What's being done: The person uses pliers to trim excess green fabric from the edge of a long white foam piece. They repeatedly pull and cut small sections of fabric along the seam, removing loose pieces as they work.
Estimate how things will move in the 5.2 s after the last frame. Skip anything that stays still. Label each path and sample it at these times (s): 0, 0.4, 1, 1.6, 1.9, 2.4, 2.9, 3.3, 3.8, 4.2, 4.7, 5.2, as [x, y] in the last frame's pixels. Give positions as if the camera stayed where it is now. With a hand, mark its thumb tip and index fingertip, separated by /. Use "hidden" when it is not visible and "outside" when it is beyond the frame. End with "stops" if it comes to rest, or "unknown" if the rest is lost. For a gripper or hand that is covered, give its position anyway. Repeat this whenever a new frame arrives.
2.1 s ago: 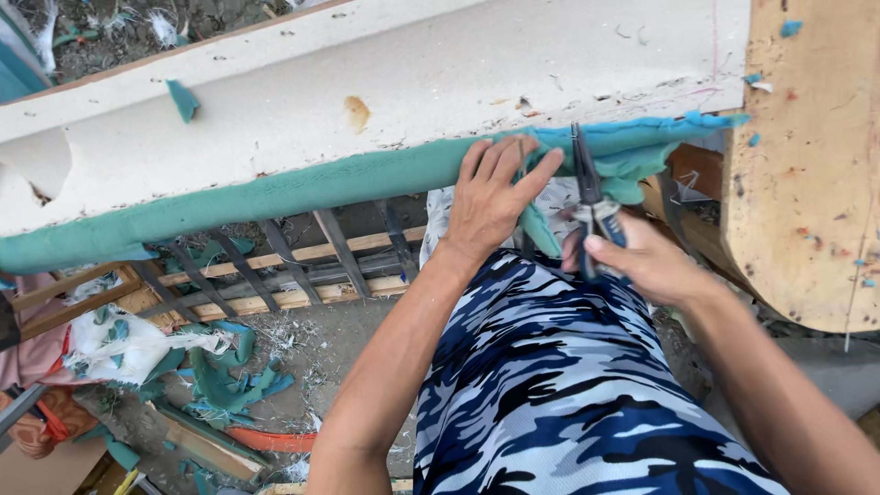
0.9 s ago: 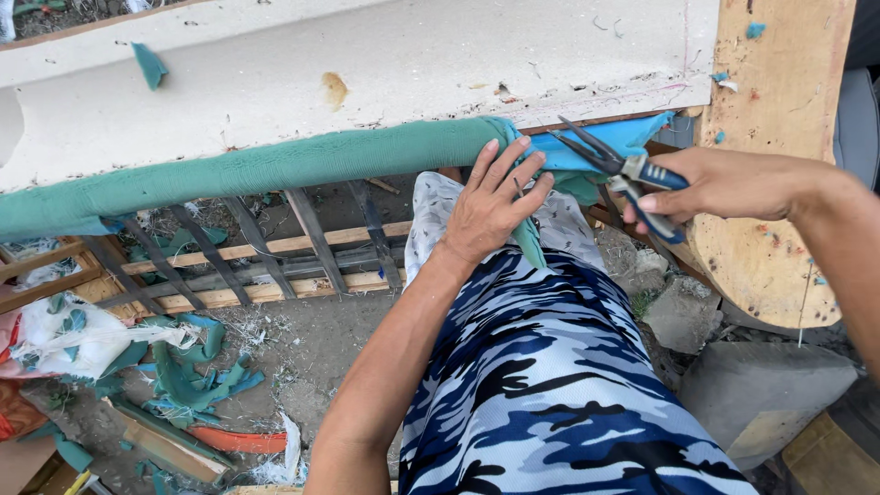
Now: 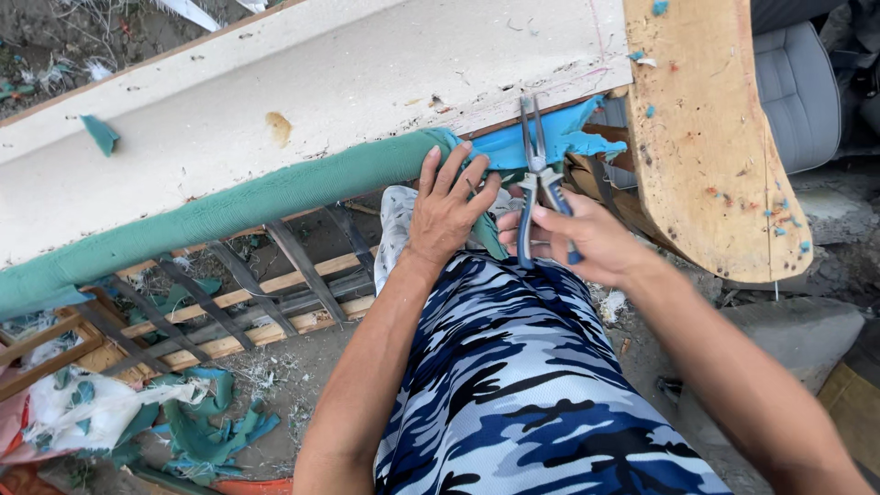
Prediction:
blue-handled needle-nose pliers: [539, 176] [556, 181] [602, 172] [554, 219] [564, 233] [641, 214] [617, 203] [608, 217] [627, 194] [560, 222] [532, 192] [526, 192]
long thin screwdriver: [470, 186] [472, 187] [468, 192] [507, 216] [509, 217] [577, 199] [561, 194] [551, 211] [561, 199] [526, 219] [505, 191] [500, 189]
green foam fabric strip: [488, 231] [488, 234] [484, 239] [494, 230] [493, 220] [425, 198] [456, 216] [456, 229] [461, 214] [467, 204] [456, 189] [461, 190]
left hand: [480, 192]/[495, 179] [479, 194]/[495, 181] [475, 200]/[492, 186] [487, 186]/[490, 166] [482, 171]/[482, 154] [417, 168]/[414, 132] [428, 181]/[434, 162] [442, 186]/[441, 154] [448, 180]/[459, 155] [445, 178]/[458, 151] [433, 165]/[449, 138] [434, 166]/[451, 135]
right hand: [535, 210]/[511, 193] [548, 202]/[527, 190] [588, 205]/[572, 186] [548, 257]/[558, 224] [541, 268]/[566, 227] [613, 261]/[630, 235] [598, 255]/[611, 221] [596, 264]/[613, 273] [618, 249]/[637, 253] [537, 254]/[545, 262] [499, 215]/[514, 210] [485, 206]/[504, 188]

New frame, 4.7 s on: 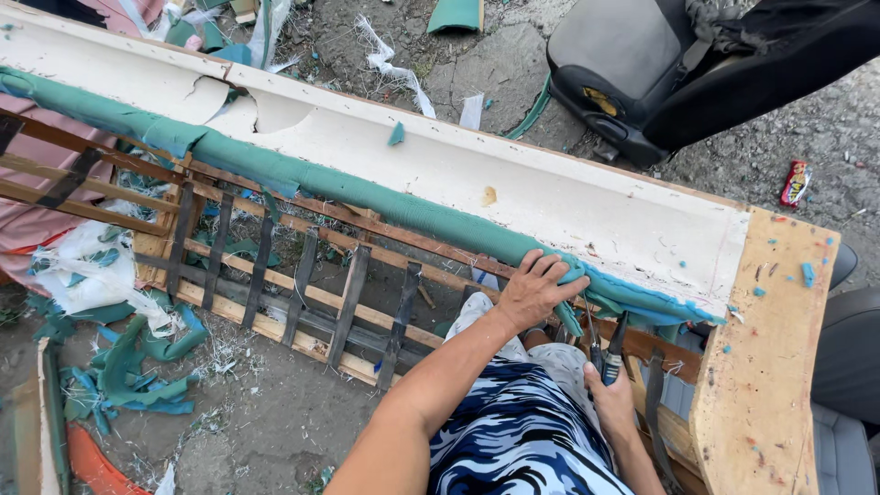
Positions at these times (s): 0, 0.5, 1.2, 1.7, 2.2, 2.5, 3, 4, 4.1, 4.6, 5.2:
blue-handled needle-nose pliers: [613, 355] [611, 351] [627, 363] [639, 392] [677, 381] [709, 390] [640, 372] [718, 387] [692, 409] [606, 374] [641, 383]
long thin screwdriver: [594, 341] [593, 337] [604, 340] [605, 355] [634, 362] [654, 373] [608, 354] [663, 378] [646, 392] [583, 354] [605, 361]
green foam fabric strip: [567, 313] [567, 317] [571, 312] [542, 322] [568, 324] [567, 326] [568, 329] [574, 336] [574, 336] [575, 329] [570, 330]
left hand: [561, 288]/[587, 279] [560, 290]/[589, 278] [566, 285]/[591, 272] [566, 299]/[585, 272] [565, 302]/[569, 301] [567, 305]/[565, 307] [565, 310]/[566, 311] [568, 313]/[576, 310] [572, 314]/[577, 310] [574, 312]/[590, 298] [569, 310]/[587, 300]
right hand: [581, 353]/[589, 360] [578, 339]/[593, 340] [599, 348]/[622, 343] [605, 378]/[620, 381] [653, 399]/[680, 399] [676, 405]/[714, 416] [615, 368]/[636, 382] [693, 411]/[727, 415] [664, 416]/[701, 432] [581, 374]/[600, 365] [617, 390]/[637, 402]

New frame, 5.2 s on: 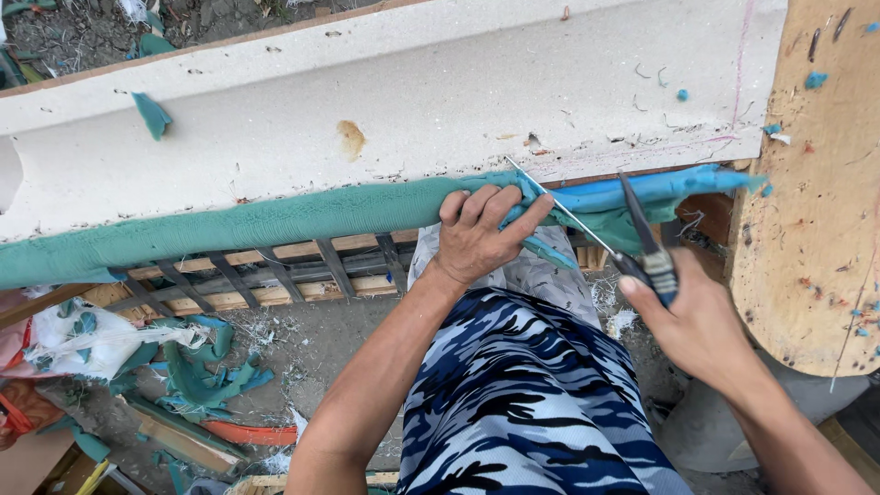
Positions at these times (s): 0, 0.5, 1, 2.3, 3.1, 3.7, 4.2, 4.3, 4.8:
blue-handled needle-nose pliers: [653, 257] [608, 241] [680, 262] [575, 265] [548, 241] [562, 264] [544, 226] [543, 234] [580, 214]
long thin screwdriver: [602, 245] [569, 222] [637, 244] [520, 243] [486, 209] [479, 217] [473, 215] [469, 216] [484, 211]
green foam fabric strip: [545, 249] [546, 255] [545, 242] [517, 296] [522, 293] [517, 311] stops
left hand: [535, 216]/[552, 202] [525, 214]/[540, 179] [526, 209]/[537, 210] [510, 224]/[507, 227] [525, 223]/[516, 223] [516, 231]/[509, 226] stops
right hand: [627, 284]/[654, 276] [574, 251]/[593, 227] [635, 283]/[642, 280] [598, 301]/[538, 289] [528, 256]/[545, 246] [562, 297]/[526, 285] [518, 252]/[528, 264] [523, 255]/[526, 246] [598, 258]/[615, 242]

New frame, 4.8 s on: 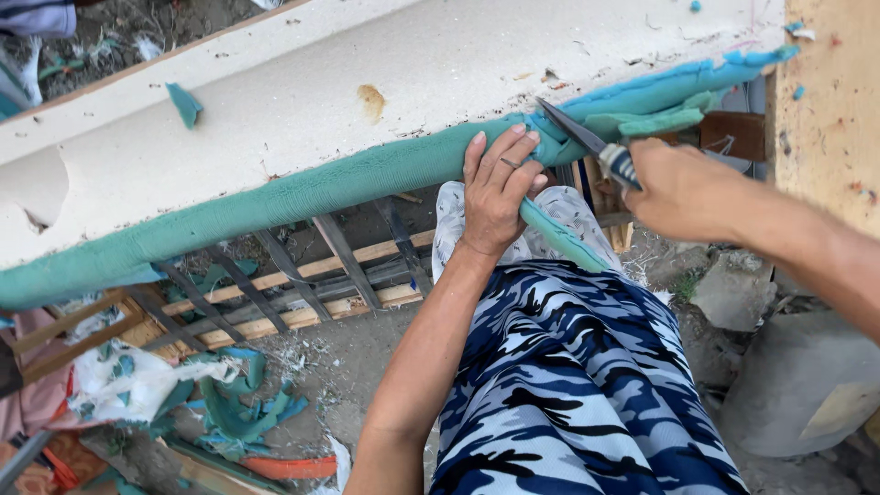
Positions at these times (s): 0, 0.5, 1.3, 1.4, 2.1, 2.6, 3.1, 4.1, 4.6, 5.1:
blue-handled needle-nose pliers: [605, 154] [587, 152] [609, 151] [595, 146] [592, 195] [808, 180] [708, 184] [727, 194] [642, 245] [646, 242]
long thin screwdriver: [509, 162] [501, 152] [503, 156] [495, 147] [544, 183] [725, 161] [643, 202] [639, 218] [589, 249] [582, 234]
green foam fabric strip: [557, 234] [550, 232] [549, 234] [544, 229] [513, 182] [646, 48] stops
left hand: [546, 174]/[537, 169] [536, 169]/[534, 165] [536, 171]/[533, 166] [536, 166]/[532, 165] [532, 138]/[540, 131] [546, 156]/[524, 97] [500, 157]/[513, 128] [511, 158]/[542, 125] [515, 155]/[540, 129] [517, 156]/[535, 125]
right hand: [631, 194]/[645, 178] [617, 171]/[624, 164] [624, 189]/[640, 171] [617, 183]/[628, 170] [559, 233]/[572, 196] [726, 229]/[752, 189] [676, 237]/[671, 212] [679, 240]/[667, 228] [597, 269]/[595, 243] [604, 306]/[602, 248]

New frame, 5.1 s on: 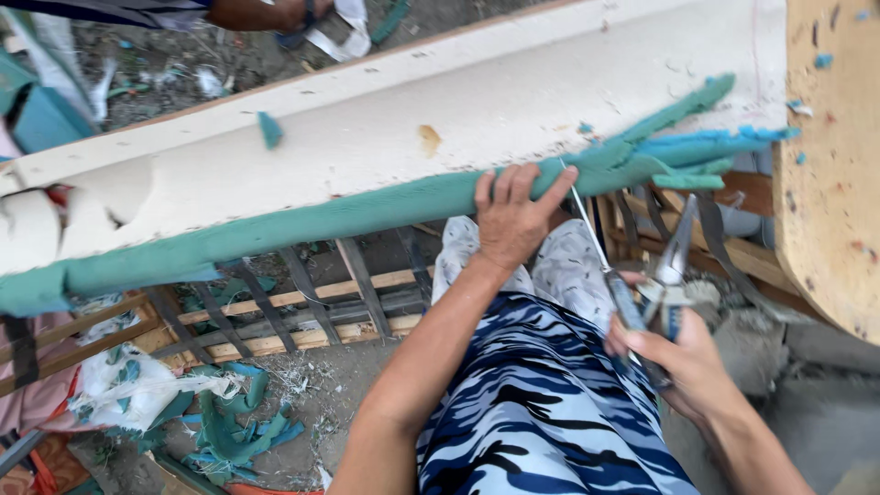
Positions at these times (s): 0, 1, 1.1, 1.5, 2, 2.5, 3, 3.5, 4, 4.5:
blue-handled needle-nose pliers: [667, 282] [637, 253] [644, 257] [683, 299] [631, 215] [636, 215] [598, 209] [600, 226] [593, 210] [579, 167]
long thin screwdriver: [608, 271] [589, 232] [595, 239] [610, 257] [525, 233] [535, 203] [537, 202] [535, 194] [531, 174] [504, 168]
left hand: [551, 197]/[570, 171] [537, 179]/[571, 155] [539, 180]/[572, 157] [564, 222]/[558, 199] [561, 201]/[561, 215] [553, 167]/[514, 176] [556, 173]/[524, 174] [556, 171]/[527, 172] [549, 159]/[516, 160] [525, 143]/[548, 164]
right hand: [627, 337]/[625, 285] [599, 286]/[600, 252] [610, 289]/[609, 255] [626, 329]/[640, 279] [634, 267]/[611, 238] [644, 262]/[614, 210] [599, 257]/[617, 223] [613, 213]/[565, 226] [590, 211]/[551, 231] [564, 159]/[555, 188]

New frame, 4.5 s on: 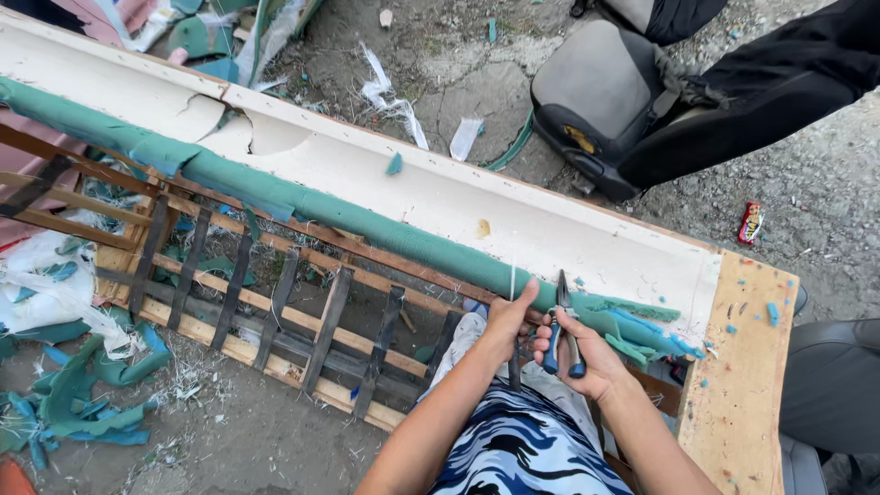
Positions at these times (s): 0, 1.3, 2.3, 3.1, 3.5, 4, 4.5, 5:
blue-handled needle-nose pliers: [562, 316] [592, 367] [653, 437] [682, 459] [688, 450] [549, 464] [565, 380] [568, 382]
long thin screwdriver: [513, 292] [545, 337] [580, 382] [587, 402] [586, 392] [532, 411] [550, 372] [553, 311]
left hand: [535, 282]/[542, 308] [549, 277]/[552, 300] [526, 316]/[546, 302] [524, 322]/[555, 315] [529, 325]/[552, 315] [528, 328]/[553, 319] [534, 326]/[559, 319] [567, 292]/[557, 264]
right hand: [556, 306]/[540, 321] [553, 386]/[570, 367] [614, 468]/[632, 448] [635, 484]/[643, 465] [622, 449]/[630, 436] [520, 455]/[546, 438] [546, 380]/[574, 365] [546, 388]/[571, 369]

